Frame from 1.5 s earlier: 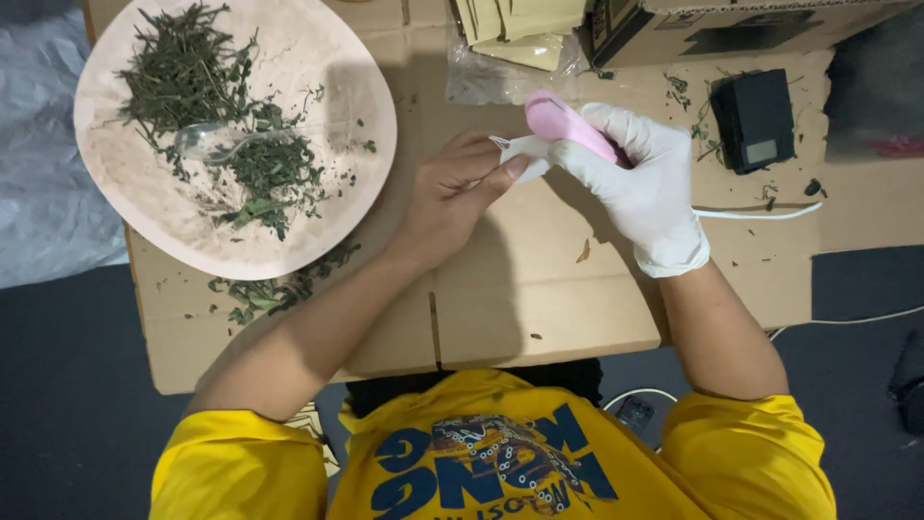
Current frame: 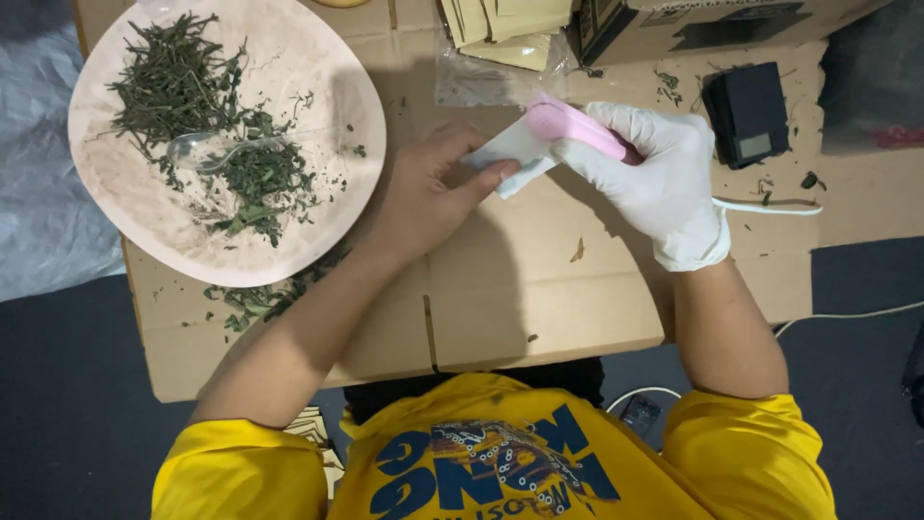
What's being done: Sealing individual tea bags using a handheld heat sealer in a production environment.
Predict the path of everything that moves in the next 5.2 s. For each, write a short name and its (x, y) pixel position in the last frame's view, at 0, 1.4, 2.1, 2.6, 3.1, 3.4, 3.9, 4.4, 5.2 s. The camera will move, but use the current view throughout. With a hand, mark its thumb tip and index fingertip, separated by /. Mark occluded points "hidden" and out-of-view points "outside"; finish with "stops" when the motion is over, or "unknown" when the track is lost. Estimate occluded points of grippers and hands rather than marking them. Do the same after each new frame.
pink handheld heat sealer: (595, 139) (592, 133) (596, 118) (610, 121) (619, 131) stops
white tea bag: (514, 155) (531, 164) (517, 150) (470, 107) (517, 201) (535, 200) stops
tan kraft paper pouch: hidden hidden hidden hidden hidden hidden (486, 69) (504, 167) (507, 163)
left hand: (512, 163)/(505, 159) (526, 174)/(528, 180) (503, 157)/(503, 153) (459, 119)/(466, 114) (517, 172)/(519, 142) (487, 154)/(500, 124) (479, 117)/(466, 62) (495, 160)/(495, 131) (529, 198)/(502, 151)
right hand: (565, 147)/(580, 121) (562, 137)/(572, 123) (572, 130)/(569, 119) (541, 142)/(575, 71) (557, 35)/outside (540, 115)/(550, 32) (505, 103)/(514, 71) (542, 138)/(546, 142) (500, 173)/(538, 171)

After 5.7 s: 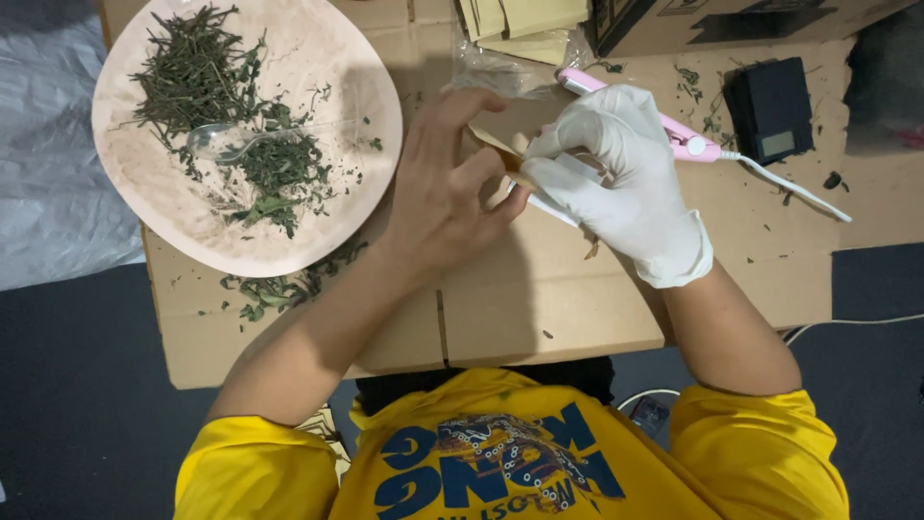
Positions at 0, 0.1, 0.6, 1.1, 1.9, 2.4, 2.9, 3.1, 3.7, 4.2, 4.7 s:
white tea bag: (552, 196) (552, 196) (552, 196) (552, 196) (552, 196) (552, 196) (552, 196) (552, 196) (546, 187) (591, 65) (566, 92)
tan kraft paper pouch: (502, 156) (504, 156) (512, 145) (513, 164) (520, 164) (501, 159) (480, 135) (479, 138) (482, 136) (473, 112) (470, 112)
left hand: (528, 183)/(494, 177) (526, 177)/(496, 172) (517, 170)/(524, 144) (515, 199)/(545, 145) (509, 169)/(514, 90) (482, 164)/(504, 81) (465, 145)/(477, 81) (466, 154)/(473, 86) (518, 173)/(471, 82) (468, 122)/(460, 58) (488, 126)/(463, 52)
right hand: (526, 158)/(540, 164) (529, 151)/(536, 145) (565, 139)/(547, 124) (556, 169)/(553, 156) (563, 178)/(533, 115) (544, 148)/(526, 53) (574, 144)/(611, 146) (562, 184)/(568, 131) (551, 188)/(558, 184) (589, 66)/(592, 63) (565, 104)/(563, 92)

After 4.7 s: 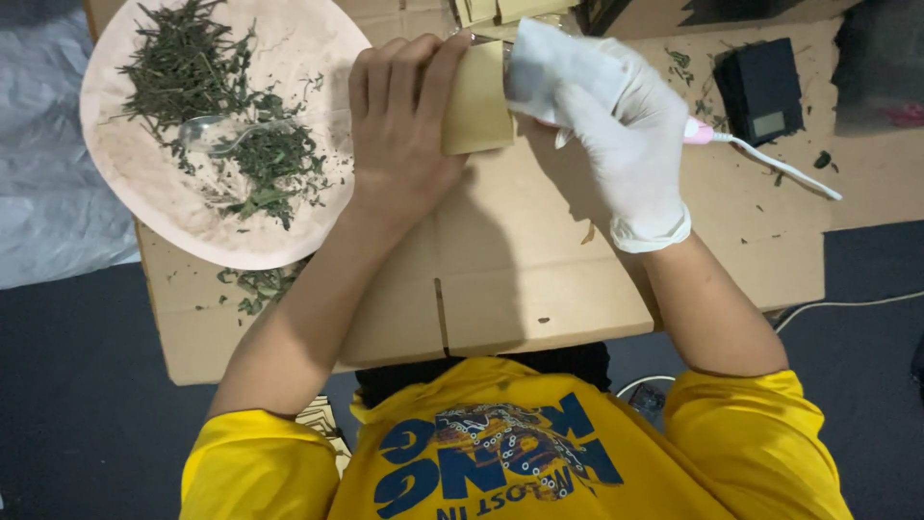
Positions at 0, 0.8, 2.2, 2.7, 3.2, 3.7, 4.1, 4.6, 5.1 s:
white tea bag: (563, 75) (543, 93) hidden hidden hidden hidden hidden hidden hidden
tan kraft paper pouch: (468, 98) (469, 95) (482, 106) (475, 118) (484, 134) (478, 124) (477, 118) (475, 115) (482, 119)
left hand: (485, 112)/(460, 37) (497, 119)/(462, 39) (462, 125)/(477, 48) (482, 144)/(485, 56) (480, 157)/(493, 71) (483, 160)/(467, 31) (474, 160)/(458, 27) (476, 151)/(450, 23) (483, 151)/(462, 34)
right hand: (562, 88)/(559, 75) (550, 100)/(553, 76) (536, 121)/(520, 104) (538, 140)/(509, 125) (528, 161)/(564, 161) (547, 103)/(535, 83) (532, 114)/(525, 115) (530, 111)/(523, 118) (543, 119)/(520, 118)

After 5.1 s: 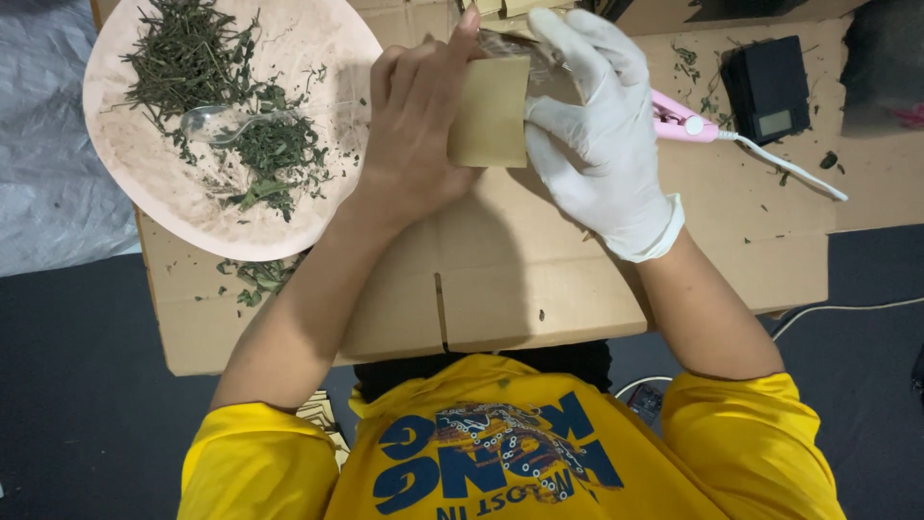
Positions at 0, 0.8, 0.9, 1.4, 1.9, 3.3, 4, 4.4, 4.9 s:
pink handheld heat sealer: (637, 107) (637, 107) (637, 107) (637, 107) (637, 107) (623, 106) (581, 121) (565, 139) (571, 129)
tan kraft paper pouch: (484, 113) (478, 109) (480, 109) (503, 144) (497, 136) (469, 127) (482, 145) (482, 159) (492, 162)
left hand: (484, 146)/(464, 26) (487, 149)/(452, 15) (493, 146)/(456, 16) (511, 148)/(506, 154) (478, 109)/(485, 87) (444, 80)/(439, 86) (461, 99)/(472, 91) (479, 113)/(483, 106) (474, 108)/(475, 111)
right hand: (544, 113)/(522, 112) (586, 110)/(523, 95) (570, 119)/(515, 112) (537, 115)/(528, 102) (540, 105)/(546, 65) (548, 138)/(596, 56) (524, 117)/(530, 85) (509, 131)/(545, 157) (513, 102)/(587, 159)

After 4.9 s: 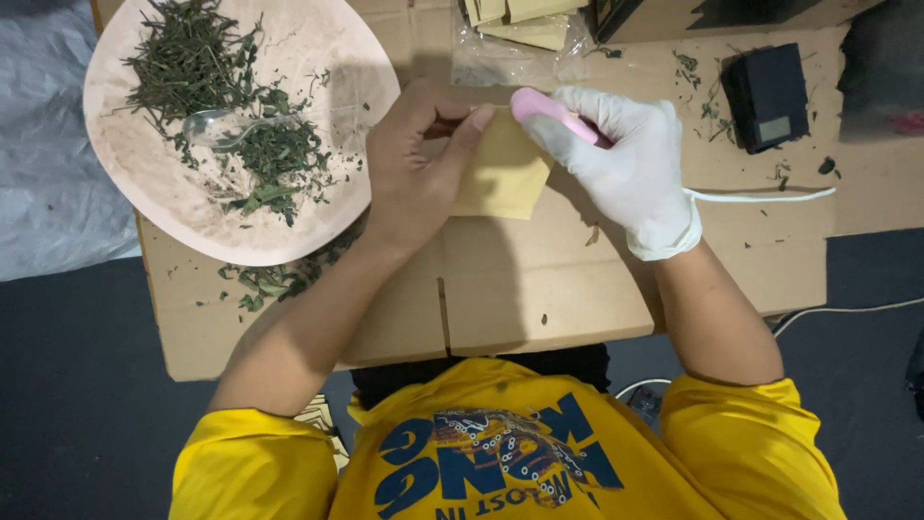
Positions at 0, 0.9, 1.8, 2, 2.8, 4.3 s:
pink handheld heat sealer: (579, 131) (588, 107) (563, 157) (560, 161) (548, 182) (546, 170)
tan kraft paper pouch: (500, 165) (491, 139) (475, 154) (480, 163) (471, 153) (469, 183)
left hand: (483, 111)/(483, 114) (456, 87)/(447, 109) (507, 123)/(499, 119) (507, 114)/(502, 125) (476, 102)/(462, 112) (489, 131)/(489, 103)
right hand: (521, 104)/(594, 161) (550, 87)/(566, 120) (508, 157)/(558, 164) (503, 157)/(565, 181) (482, 180)/(566, 201) (496, 179)/(550, 197)

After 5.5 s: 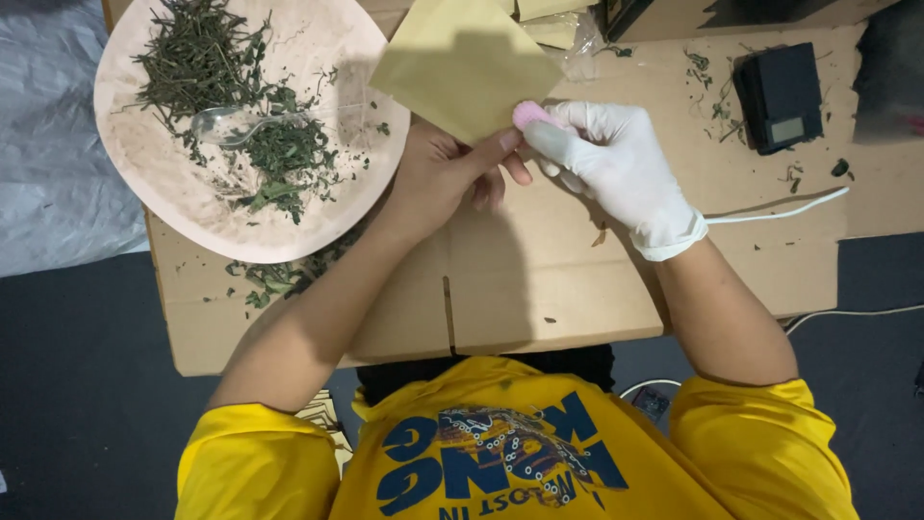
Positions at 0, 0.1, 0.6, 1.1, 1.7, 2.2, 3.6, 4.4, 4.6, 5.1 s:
pink handheld heat sealer: (566, 140) (567, 140) (597, 130) (604, 118) (564, 136) (598, 126) (562, 136) (621, 122) (625, 120) (630, 113)
tan kraft paper pouch: (466, 68) (467, 68) (470, 71) (477, 61) (489, 45) (489, 55) (495, 47) (492, 52) (491, 51) (505, 30)
left hand: (515, 134)/(524, 160) (520, 138)/(530, 158) (530, 147)/(541, 163) (530, 139)/(548, 153) (512, 130)/(526, 150) (520, 143)/(533, 176) (512, 133)/(523, 167) (509, 151)/(529, 177) (509, 150)/(527, 176) (505, 129)/(514, 133)
right hand: (521, 113)/(570, 176) (521, 110)/(552, 174) (556, 70)/(583, 156) (574, 56)/(585, 143) (523, 122)/(535, 161) (559, 71)/(584, 149) (523, 138)/(536, 163) (599, 64)/(608, 145) (608, 63)/(610, 133) (617, 52)/(603, 124)

